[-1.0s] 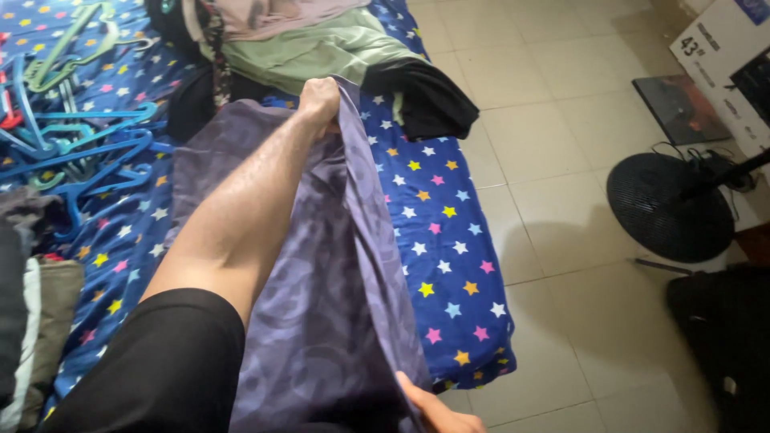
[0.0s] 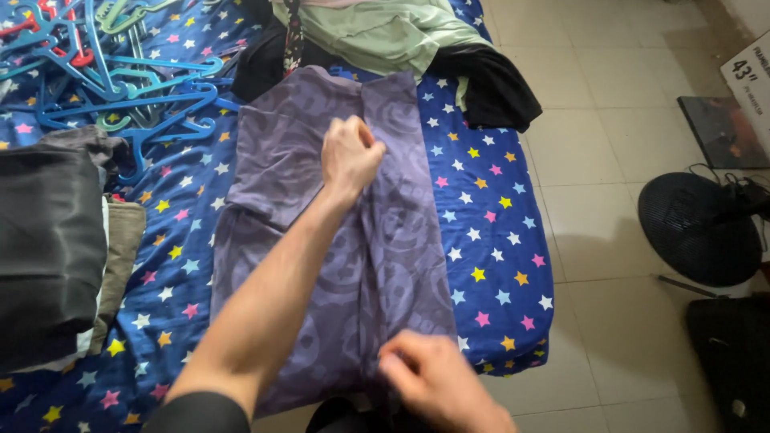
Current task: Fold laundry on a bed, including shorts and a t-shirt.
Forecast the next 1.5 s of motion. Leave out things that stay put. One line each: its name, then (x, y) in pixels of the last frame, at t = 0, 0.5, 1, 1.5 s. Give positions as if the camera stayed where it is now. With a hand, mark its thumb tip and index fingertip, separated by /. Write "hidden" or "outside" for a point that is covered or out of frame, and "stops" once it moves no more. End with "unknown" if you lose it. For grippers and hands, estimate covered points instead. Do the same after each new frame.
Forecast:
purple patterned t-shirt: (343, 247) (330, 227) (331, 241) (337, 248)
left hand: (380, 145)/(366, 144) (381, 235)/(369, 242) (382, 290)/(367, 293) (367, 342)/(358, 332)
right hand: (382, 370)/(380, 358) (375, 187)/(393, 197) (371, 183)/(363, 181) (377, 181)/(374, 178)

